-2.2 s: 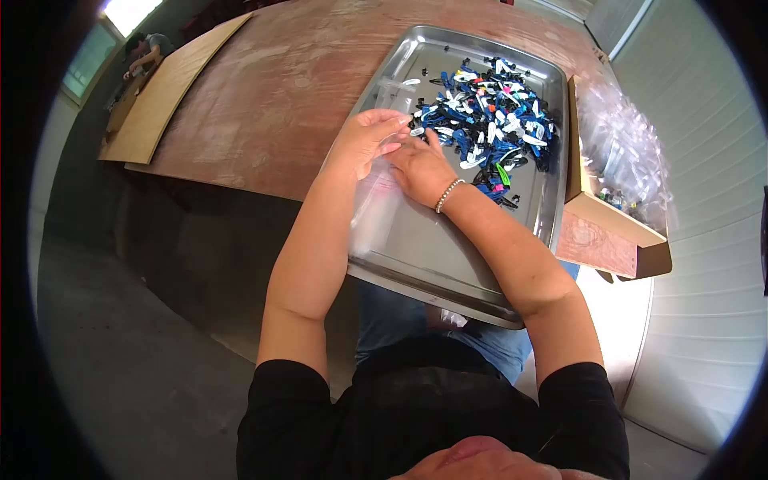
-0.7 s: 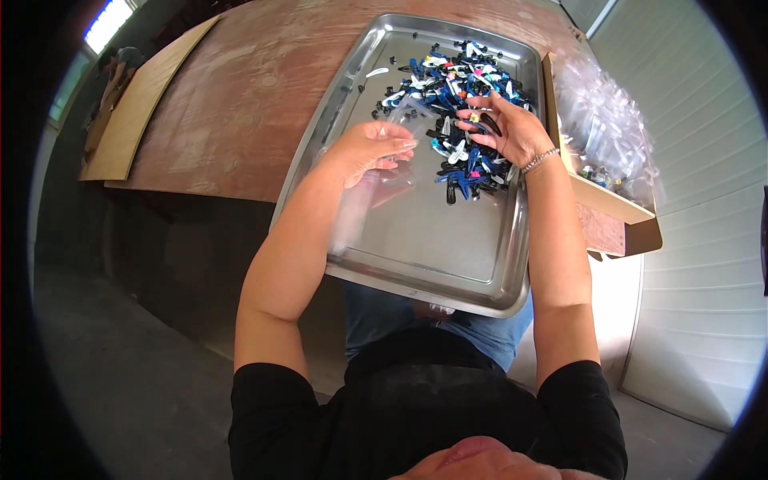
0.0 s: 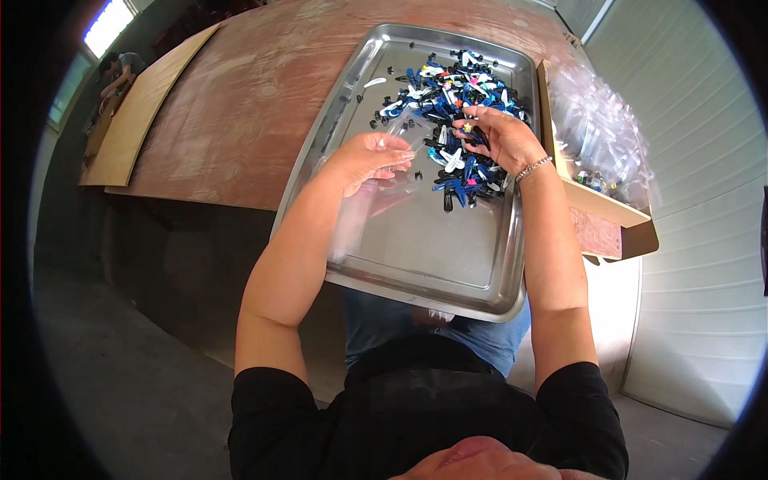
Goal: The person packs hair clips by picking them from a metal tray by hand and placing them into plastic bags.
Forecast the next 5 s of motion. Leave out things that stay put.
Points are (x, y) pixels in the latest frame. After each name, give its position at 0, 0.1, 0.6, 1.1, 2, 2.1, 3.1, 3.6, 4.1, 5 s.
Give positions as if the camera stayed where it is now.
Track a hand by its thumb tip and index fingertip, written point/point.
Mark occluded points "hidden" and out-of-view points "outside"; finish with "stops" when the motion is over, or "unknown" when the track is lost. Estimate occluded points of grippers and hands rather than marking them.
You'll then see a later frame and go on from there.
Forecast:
clear plastic bag: (404, 142) (405, 142) (404, 142) (403, 142) (402, 141) (402, 142) (398, 156) (396, 153) (395, 145) (390, 137)
blue snap hair clip: hidden hidden hidden hidden hidden hidden (423, 129) (407, 120) (402, 133) (397, 124)
hair clip with yellow ornament: (468, 127) (467, 128) (469, 125) (469, 122) (471, 132) (473, 134) (389, 170) (388, 169) (387, 165) (379, 161)
right hand: (478, 112)/(464, 113) (475, 117)/(464, 114) (474, 119)/(467, 116) (472, 126)/(467, 115) (474, 119)/(470, 116) (474, 116)/(470, 117) (424, 138)/(395, 120) (422, 132)/(386, 95) (446, 109)/(437, 92) (469, 155)/(464, 138)

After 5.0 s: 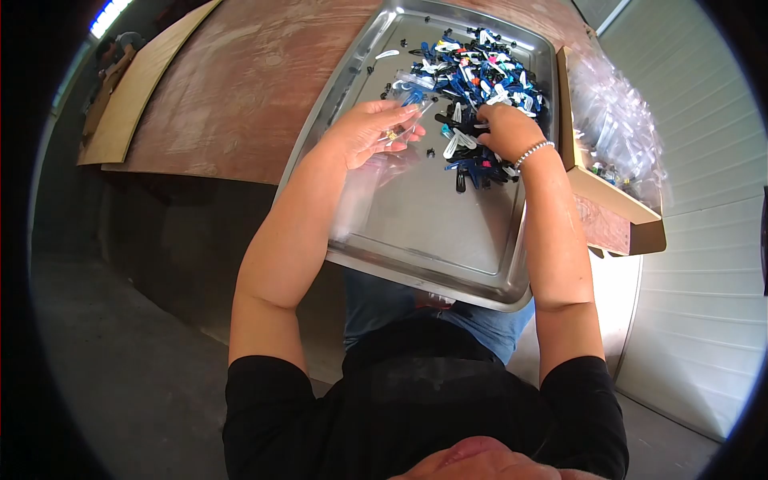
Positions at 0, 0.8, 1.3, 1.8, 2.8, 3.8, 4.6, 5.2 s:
clear plastic bag: (404, 110) (404, 113) (422, 123) (423, 126) (421, 135) (423, 131) stops
blue snap hair clip: (413, 97) (415, 102) (421, 120) (428, 119) (424, 128) (418, 129) (421, 198) (421, 198)
hair clip with yellow ornament: (391, 136) (390, 138) (401, 150) (403, 150) (407, 154) (411, 149) stops
left hand: (415, 107)/(417, 116) (416, 111)/(419, 121) (429, 131)/(430, 136) (432, 132)/(435, 137) (432, 136)/(435, 142) (421, 109)/(442, 130) (419, 107)/(443, 128) (422, 109)/(444, 121)
right hand: (485, 135)/(480, 117) (480, 129)/(476, 118) (460, 107)/(454, 87) (456, 119)/(451, 107) (437, 126)/(435, 110) (442, 121)/(436, 109) (446, 109)/(446, 102) (443, 123)/(439, 112)

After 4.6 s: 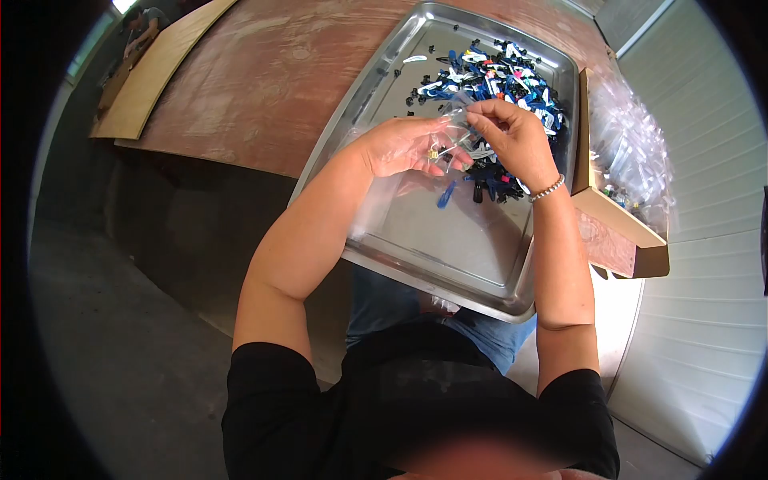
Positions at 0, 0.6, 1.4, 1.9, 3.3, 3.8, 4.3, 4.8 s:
clear plastic bag: (449, 134) (448, 137) (437, 112) (442, 114) (460, 145) (464, 144) (554, 122) (617, 174)
left hand: (447, 116)/(467, 139) (450, 119)/(469, 132) (443, 130)/(454, 122) (447, 134)/(457, 128) (451, 171)/(465, 158) (450, 174)/(464, 162) (456, 153)/(463, 144) (458, 150)/(463, 146)
right hand: (472, 121)/(473, 114) (469, 134)/(464, 123) (506, 165)/(502, 154) (495, 161)/(499, 157) (489, 142)/(483, 129) (490, 116)/(490, 95) (578, 107)/(579, 107) (636, 159)/(641, 155)

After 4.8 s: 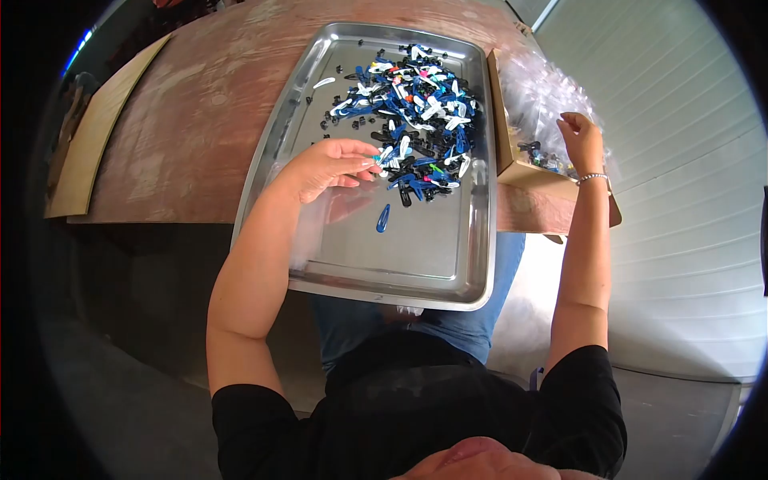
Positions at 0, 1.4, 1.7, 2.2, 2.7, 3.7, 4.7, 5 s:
clear plastic bag: hidden (329, 185) (346, 151) (347, 152) (349, 157) (350, 151) (350, 177) (347, 163)
left hand: (372, 160)/(379, 155) (333, 126)/(343, 130) (346, 155)/(349, 138) (352, 162)/(355, 143) (352, 164)/(354, 145) (350, 163)/(354, 146) (358, 189)/(372, 156) (358, 171)/(362, 146)
right hand: (558, 121)/(563, 117) (347, 156)/(344, 150) (381, 132)/(368, 124) (365, 139)/(366, 115) (365, 147)/(364, 129) (371, 128)/(371, 114) (370, 173)/(365, 168) (387, 141)/(390, 139)

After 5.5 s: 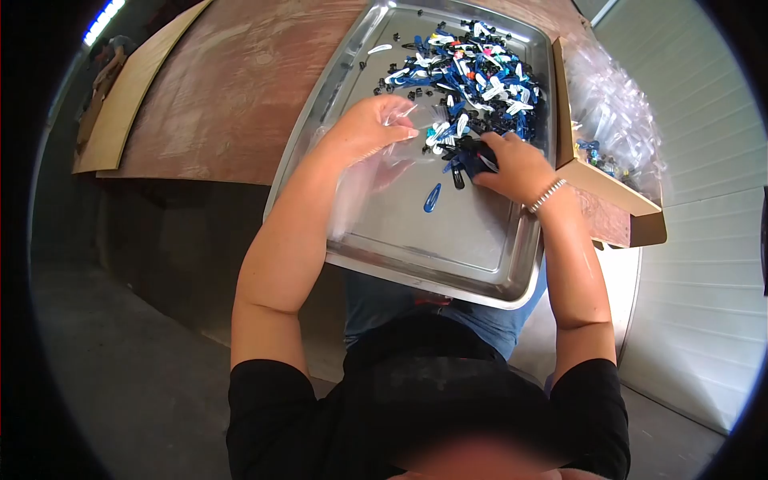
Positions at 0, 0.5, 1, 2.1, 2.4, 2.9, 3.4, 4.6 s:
clear plastic bag: (410, 132) (386, 114) (397, 114) (400, 119) (406, 117) (408, 118) (405, 112) (400, 106)
blue snap hair clip: hidden hidden (469, 100) (473, 103) (463, 92) (422, 83) (385, 109) (376, 105)
left hand: (413, 131)/(415, 111) (397, 112)/(389, 94) (401, 120)/(396, 104) (404, 128)/(404, 107) (405, 127)/(403, 104) (423, 128)/(423, 102) (416, 123)/(414, 97) (407, 116)/(404, 95)
right hand: (482, 181)/(489, 143) (438, 113)/(441, 94) (459, 73)/(444, 81) (460, 79)/(454, 87) (461, 68)/(451, 71) (422, 80)/(416, 76) (462, 62)/(457, 56) (479, 142)/(476, 134)

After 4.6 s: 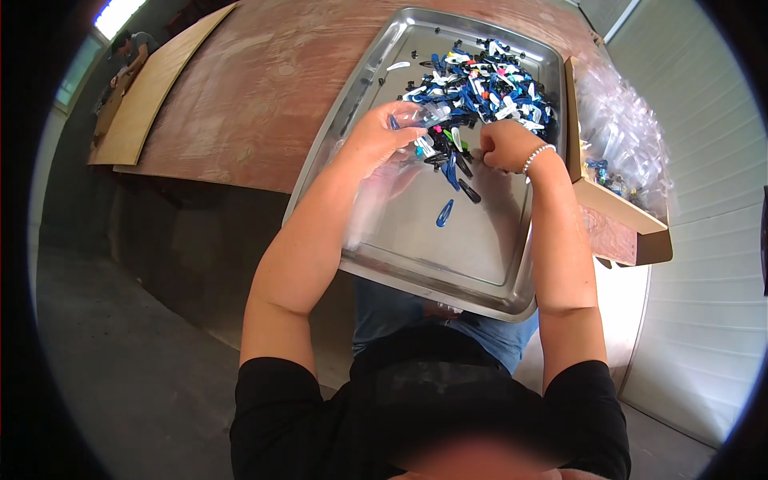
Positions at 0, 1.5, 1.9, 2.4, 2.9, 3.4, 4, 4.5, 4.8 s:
clear plastic bag: (416, 124) (423, 134) (434, 120) (478, 98) (621, 144) (608, 162) hidden hidden hidden
clear plastic bag: hidden hidden hidden hidden hidden hidden (365, 195) (381, 179) (409, 149)
blue snap hair clip: (394, 122) (406, 135) (401, 123) hidden hidden hidden hidden hidden hidden
small black hair clips: (482, 152) (443, 125) (455, 114) (481, 111) (615, 146) hidden hidden hidden hidden
left hand: (423, 134)/(420, 113) (427, 148)/(428, 120) (429, 138)/(432, 118) (426, 120)/(442, 122) (437, 139)/(445, 134) (422, 121)/(429, 119) (409, 126)/(409, 128) (411, 123)/(409, 125) (419, 148)/(424, 134)
right hand: (491, 160)/(488, 152) (449, 136)/(444, 120) (469, 114)/(453, 90) (507, 90)/(511, 89) (640, 123)/(641, 128) (625, 135)/(630, 125) (387, 190)/(378, 180) (412, 165)/(405, 160) (448, 138)/(433, 130)

